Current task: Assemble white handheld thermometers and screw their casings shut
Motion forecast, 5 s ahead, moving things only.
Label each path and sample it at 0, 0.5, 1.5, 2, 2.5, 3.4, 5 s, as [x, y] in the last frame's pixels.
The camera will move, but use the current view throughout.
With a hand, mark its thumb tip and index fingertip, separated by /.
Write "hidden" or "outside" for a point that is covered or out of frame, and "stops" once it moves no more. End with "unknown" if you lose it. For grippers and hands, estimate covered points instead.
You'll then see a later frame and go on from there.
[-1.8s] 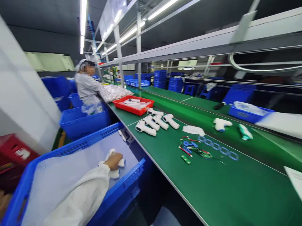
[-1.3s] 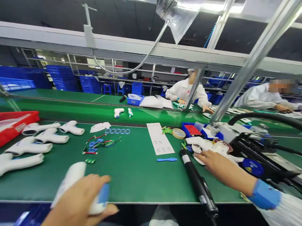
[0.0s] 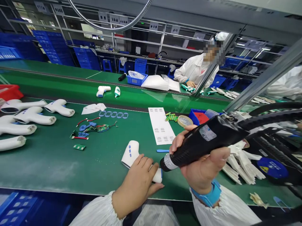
white handheld thermometer: [138, 161] [138, 161] [136, 164] [128, 123] [147, 111] [132, 161] [131, 155]
black electric screwdriver: [202, 142] [182, 138] [210, 181] [209, 166] stops
blue plastic pry tool: [162, 151] [162, 151] [162, 151] [162, 151] [162, 151] [170, 165] [169, 153]
blue battery cover: [162, 175] [161, 178] [159, 186] [165, 141] [169, 114] [165, 172] [161, 162]
left hand: [163, 186]/[158, 167] [164, 184]/[158, 169] [160, 193]/[160, 175] [150, 126]/[147, 122] [167, 117]/[164, 113] [156, 173]/[160, 163] [157, 165]/[154, 154]
right hand: [226, 148]/[187, 130] [197, 144]/[168, 130] [217, 191]/[205, 193] [215, 170]/[201, 163] [176, 158]/[169, 153] [170, 165]/[167, 168] [173, 152]/[167, 155]

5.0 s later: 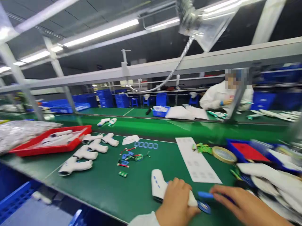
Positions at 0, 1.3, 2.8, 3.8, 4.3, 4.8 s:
white handheld thermometer: [168, 190] [178, 148] [177, 148] [174, 166] [173, 163] [172, 160]
left hand: [200, 212]/[193, 195] [182, 206]/[186, 207] [184, 208]/[188, 212] [180, 190]/[170, 171] unknown
right hand: [217, 195]/[211, 199] [186, 143]/[186, 135] [182, 148]/[185, 148] [170, 178]/[168, 173] unknown

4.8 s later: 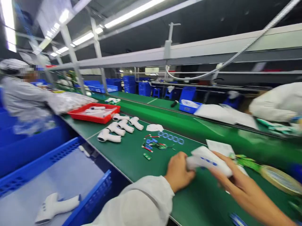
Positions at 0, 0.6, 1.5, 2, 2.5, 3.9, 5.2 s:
white handheld thermometer: [207, 161] [220, 134] [214, 139] [210, 148] [207, 145] [203, 151] [201, 157]
left hand: [196, 173]/[190, 160] [184, 155]/[183, 150] [179, 151]/[181, 149] [179, 151]/[183, 152] [179, 151]/[183, 152] [201, 169]/[194, 156] [205, 186]/[196, 170]

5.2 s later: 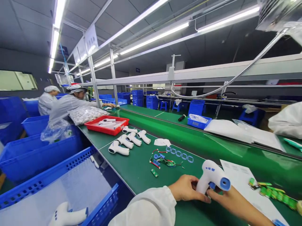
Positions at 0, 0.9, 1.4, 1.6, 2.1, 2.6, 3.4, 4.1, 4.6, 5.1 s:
white handheld thermometer: [210, 176] [221, 188] [201, 194] [200, 203] [218, 219] [228, 221] outside outside outside outside
left hand: [216, 210]/[207, 191] [195, 167]/[196, 175] [199, 177]/[208, 183] [205, 194]/[205, 188] outside/[223, 211] outside/[232, 219] outside [209, 183]/[210, 196] [235, 192]/[233, 222] [240, 207]/[226, 212]
right hand: [207, 188]/[204, 189] [211, 186]/[208, 185] outside/[238, 205] outside outside/[265, 222] [257, 223]/[240, 212] outside/[247, 212] outside outside unknown

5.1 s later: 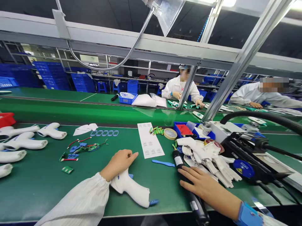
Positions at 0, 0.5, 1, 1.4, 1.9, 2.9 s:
white handheld thermometer: [130, 186] [134, 181] [127, 178] stops
black electric screwdriver: [190, 187] [227, 151] [185, 155] [168, 150] [155, 151] [174, 152]
blue battery cover: [154, 203] [154, 195] [152, 196] stops
left hand: [138, 153]/[130, 162] [143, 176]/[142, 174] [146, 183]/[149, 183] [148, 204]/[147, 177] [146, 199]/[146, 181] [144, 201]/[145, 184]
right hand: [196, 181]/[181, 183] [266, 153]/[234, 136] [212, 156]/[179, 142] [183, 151]/[163, 143] [166, 150]/[153, 144] [190, 152]/[164, 139]

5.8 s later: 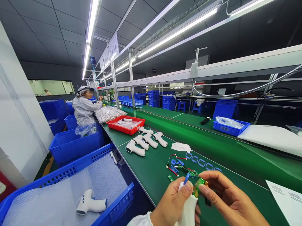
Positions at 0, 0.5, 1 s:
white handheld thermometer: [188, 210] [194, 223] outside
blue battery cover: [187, 179] [183, 171] [195, 180]
green and yellow batteries: [200, 186] [221, 186] [220, 195]
left hand: [190, 182]/[193, 191] [183, 174]/[191, 187] [199, 187]/[203, 197]
right hand: [202, 185]/[199, 180] [222, 184]/[217, 178] [222, 193]/[215, 188]

